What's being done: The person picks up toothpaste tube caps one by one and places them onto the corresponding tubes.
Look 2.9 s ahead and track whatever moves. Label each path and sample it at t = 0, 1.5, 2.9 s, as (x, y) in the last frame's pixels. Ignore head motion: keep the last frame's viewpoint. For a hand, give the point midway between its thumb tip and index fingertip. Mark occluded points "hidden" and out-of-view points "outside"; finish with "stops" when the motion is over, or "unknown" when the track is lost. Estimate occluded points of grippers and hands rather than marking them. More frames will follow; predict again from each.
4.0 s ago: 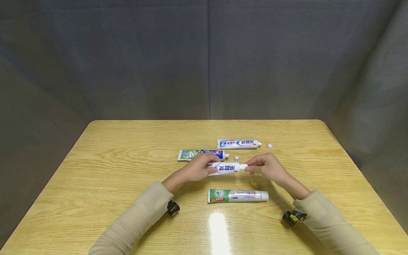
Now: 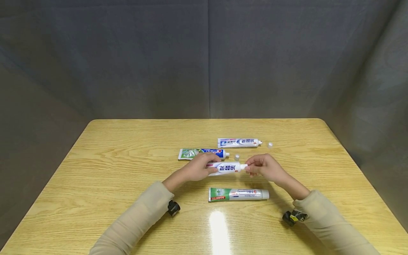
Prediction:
left hand: (220, 165) (217, 169) (207, 160)

